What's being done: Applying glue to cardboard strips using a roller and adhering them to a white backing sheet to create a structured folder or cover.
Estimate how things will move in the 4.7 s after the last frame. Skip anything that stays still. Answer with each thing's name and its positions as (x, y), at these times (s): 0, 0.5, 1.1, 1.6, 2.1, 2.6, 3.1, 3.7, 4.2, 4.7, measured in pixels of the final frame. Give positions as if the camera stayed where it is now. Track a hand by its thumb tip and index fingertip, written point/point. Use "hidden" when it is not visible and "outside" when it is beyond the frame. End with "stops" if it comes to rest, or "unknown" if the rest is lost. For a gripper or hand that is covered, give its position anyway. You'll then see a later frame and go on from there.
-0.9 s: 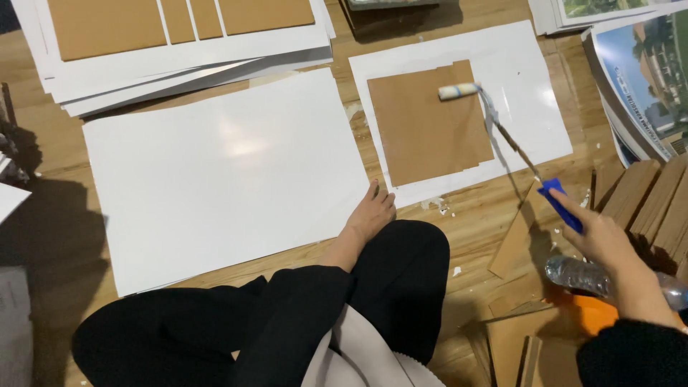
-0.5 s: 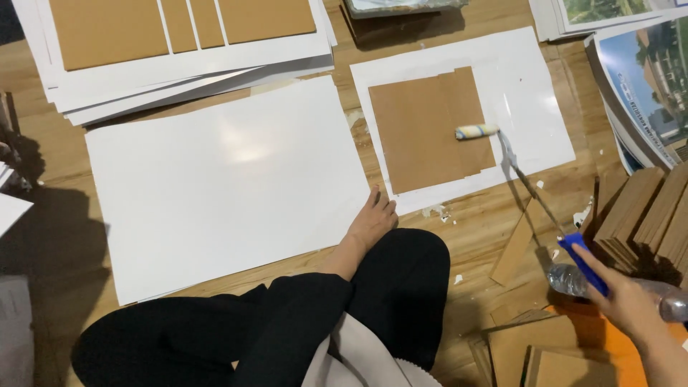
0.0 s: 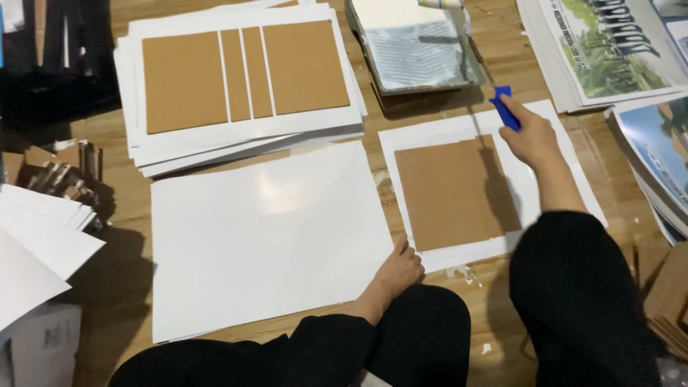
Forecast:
paint roller with blue handle: (482, 62) (444, 82) (592, 249) (582, 284) (537, 193) (576, 303) (523, 228) (549, 310) (478, 214) (463, 217)
right hand: (504, 134)/(503, 101) (473, 148)/(465, 121) (681, 377)/(665, 317) outside/(651, 354) (595, 276)/(576, 234) outside/(648, 380) (583, 320)/(564, 275) outside/(612, 381) (526, 300)/(515, 261) (511, 302)/(496, 264)

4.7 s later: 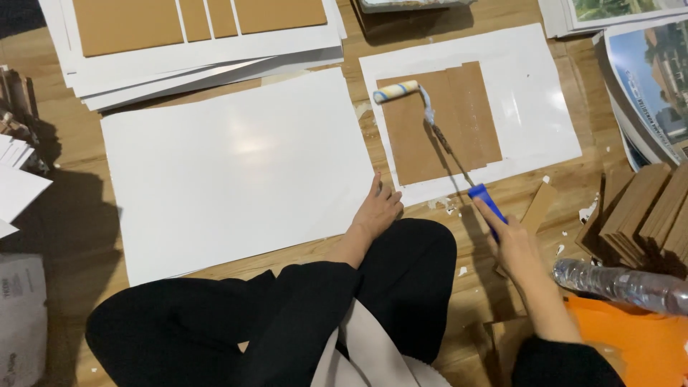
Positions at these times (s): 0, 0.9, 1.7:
paint roller with blue handle: (448, 149) (496, 221) (471, 7)
left hand: (394, 208)/(394, 205) (392, 208)/(391, 206) (391, 172)/(385, 172)
right hand: (490, 233)/(478, 197) (545, 330)/(554, 285) (462, 100)/(463, 98)

